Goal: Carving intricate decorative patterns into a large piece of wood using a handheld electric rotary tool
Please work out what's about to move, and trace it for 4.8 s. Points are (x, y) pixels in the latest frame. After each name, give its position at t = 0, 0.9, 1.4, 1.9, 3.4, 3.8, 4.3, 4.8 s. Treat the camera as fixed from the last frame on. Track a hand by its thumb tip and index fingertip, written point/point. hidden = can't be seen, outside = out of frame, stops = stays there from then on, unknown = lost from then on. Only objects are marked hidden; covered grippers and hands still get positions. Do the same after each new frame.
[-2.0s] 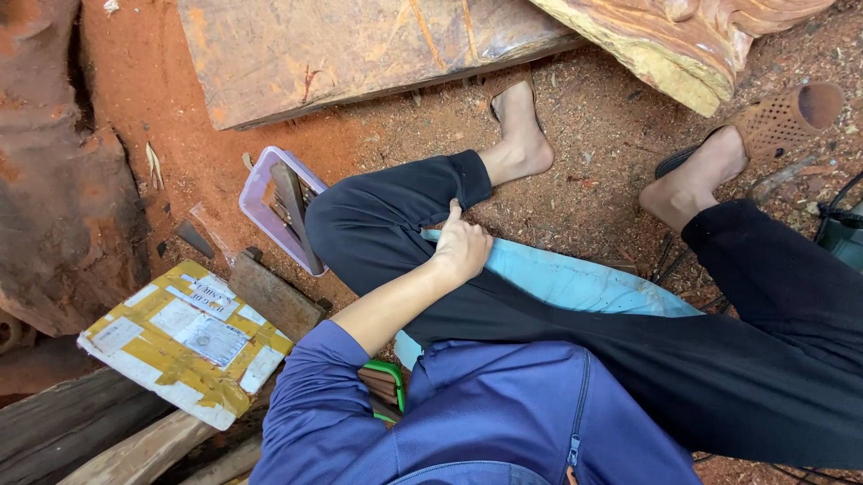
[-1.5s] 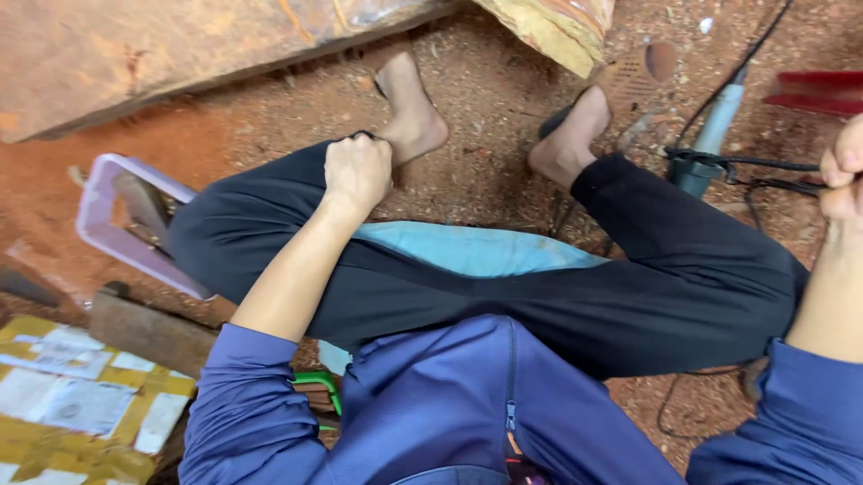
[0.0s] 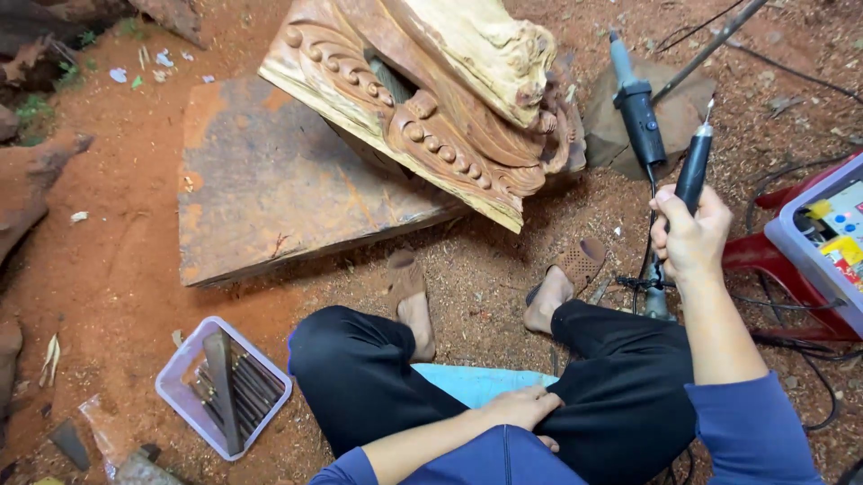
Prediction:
black handheld rotary carving tool: (693, 171) (665, 153) (683, 178) (668, 169) (477, 131) stops
large carved wood piece: (425, 88) (425, 87) (431, 94) (428, 67) stops
left hand: (558, 450)/(563, 405) (453, 175)/(418, 148) (453, 166)/(426, 146) (496, 235)/(499, 242) (469, 127)/(487, 124) (469, 130)/(488, 126) stops
right hand: (661, 192)/(663, 192) (631, 167)/(629, 177) (650, 188)/(651, 199) (643, 187)/(643, 193) (483, 158)/(469, 117) (485, 160)/(471, 120) stops

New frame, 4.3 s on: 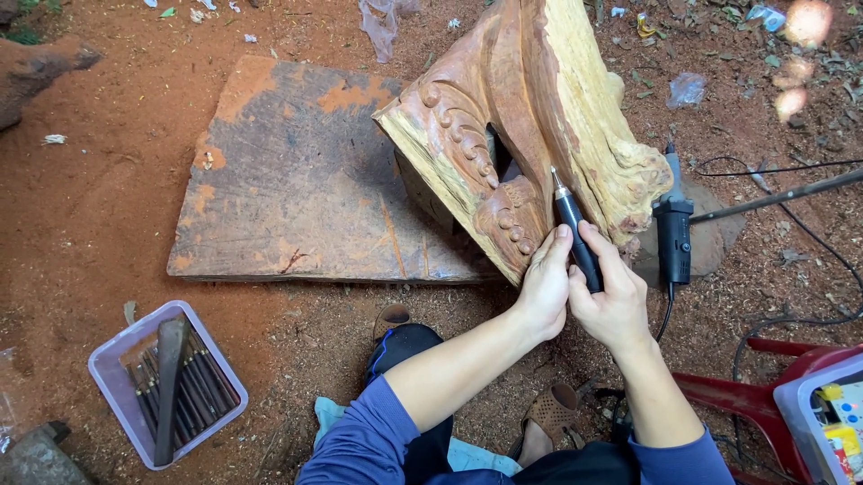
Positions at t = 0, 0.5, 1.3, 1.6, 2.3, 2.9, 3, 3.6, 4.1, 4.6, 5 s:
black handheld rotary carving tool: (577, 236) (577, 238) (577, 239) (581, 244) (593, 310) (573, 290) (566, 286) (562, 288) (567, 301) (558, 290) (555, 287)
left hand: (565, 224)/(583, 230) (567, 225)/(583, 234) (565, 227)/(585, 233) (570, 233)/(587, 240) (586, 298)/(595, 309) (562, 266)/(582, 262) (552, 259)/(576, 253) (551, 266)/(571, 256) (569, 279)/(584, 269) (548, 268)/(565, 260) (542, 264)/(562, 259)
right hand: (578, 267)/(581, 227) (577, 268)/(582, 229) (577, 269)/(582, 228) (580, 275)/(585, 234) (588, 331)/(604, 291) (572, 313)/(574, 278) (565, 307)/(566, 271) (560, 308)/(561, 272) (561, 322)/(572, 286) (557, 311)/(558, 275) (555, 308)/(554, 271)

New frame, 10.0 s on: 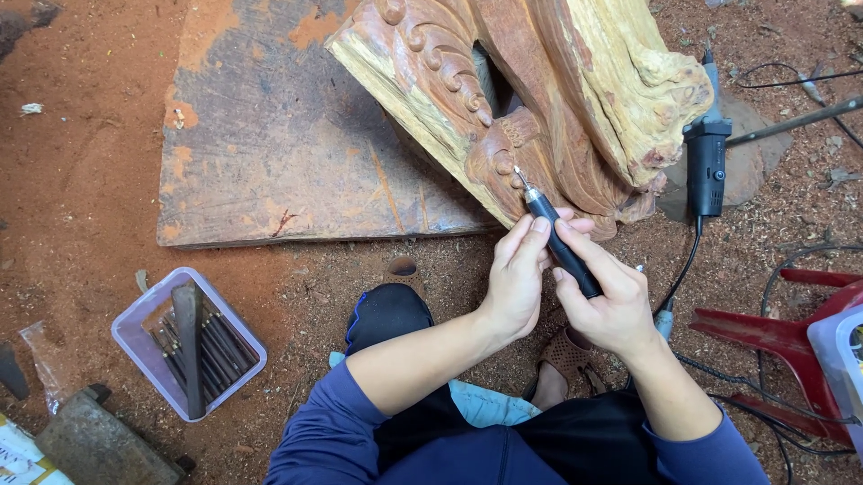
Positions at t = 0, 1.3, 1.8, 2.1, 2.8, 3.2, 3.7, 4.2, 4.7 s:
black handheld rotary carving tool: (561, 244) (556, 207) (558, 209) (554, 216) (533, 208) (538, 212) (559, 244) (597, 249) (573, 207)
left hand: (546, 219)/(572, 208) (524, 172)/(558, 159) (524, 174)/(559, 160) (524, 176)/(556, 161) (499, 159)/(534, 144) (505, 163)/(533, 149) (531, 198)/(563, 193) (553, 179)/(594, 183) (516, 150)/(525, 138)
right hand: (562, 266)/(559, 227) (565, 235)/(542, 196) (564, 239)/(545, 199) (555, 247)/(544, 200) (536, 241)/(512, 185) (537, 244)/(511, 186) (556, 288)/(563, 213) (580, 283)/(601, 230) (562, 236)/(571, 188)

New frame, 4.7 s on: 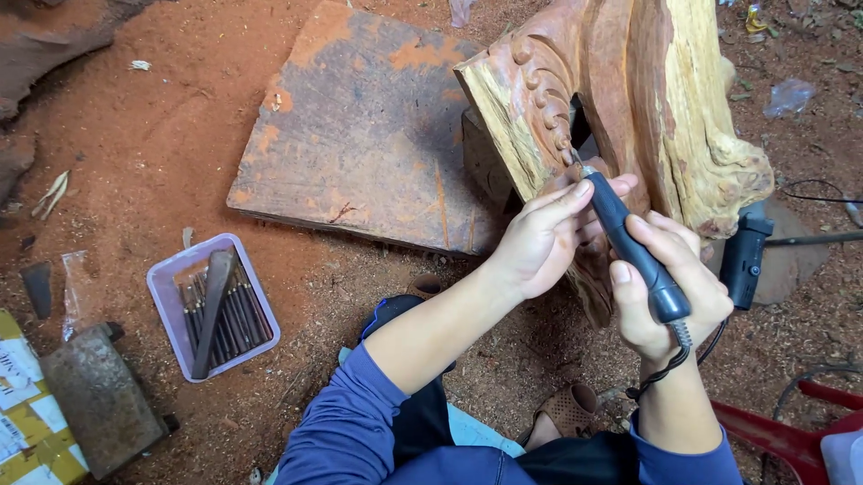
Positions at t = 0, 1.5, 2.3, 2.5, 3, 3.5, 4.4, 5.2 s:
black handheld rotary carving tool: (632, 244) (635, 230) (634, 225) (627, 226) (615, 228) (611, 228) (619, 236) (626, 231)
left hand: (589, 186)/(599, 177) (587, 183)/(613, 177) (584, 180)/(613, 170) (580, 176)/(611, 168) (575, 175)/(607, 171) (569, 175)/(602, 171) (576, 186)/(605, 180) (583, 184)/(609, 177)
right hand: (621, 264)/(636, 226) (637, 252)/(647, 210) (637, 253)/(647, 206) (626, 252)/(640, 210) (610, 253)/(628, 210) (601, 253)/(619, 212) (613, 260)/(628, 220) (627, 257)/(644, 213)

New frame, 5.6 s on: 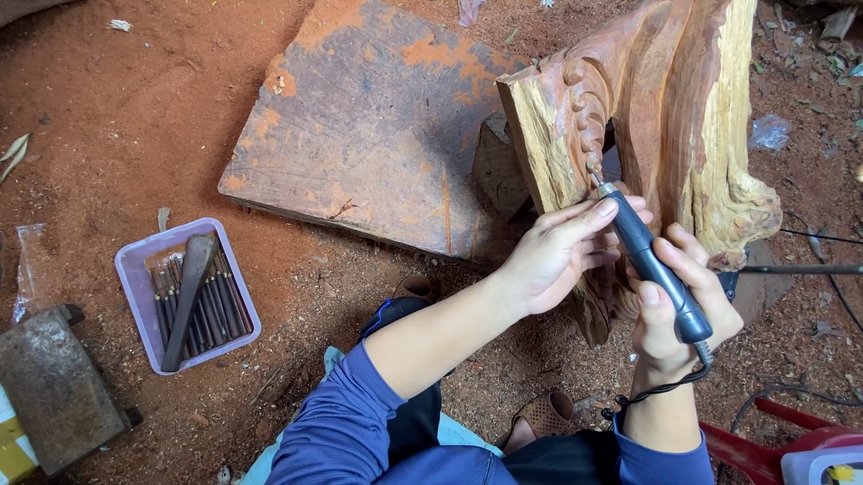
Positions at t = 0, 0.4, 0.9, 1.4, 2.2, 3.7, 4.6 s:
black handheld rotary carving tool: (651, 260) (666, 266) (648, 264) (630, 256) (621, 320) (616, 430) (665, 309)
left hand: (610, 205)/(639, 200) (623, 215)/(644, 211) (614, 210)/(642, 202) (601, 193)/(627, 186) (611, 260)/(649, 269) (627, 424)/(627, 429) (669, 306)/(673, 311)
right hand: (650, 289)/(665, 245) (670, 290)/(683, 247) (643, 295)/(664, 251) (611, 283)/(637, 248) (588, 353)/(625, 319) (591, 455)/(630, 423) (653, 326)/(680, 305)

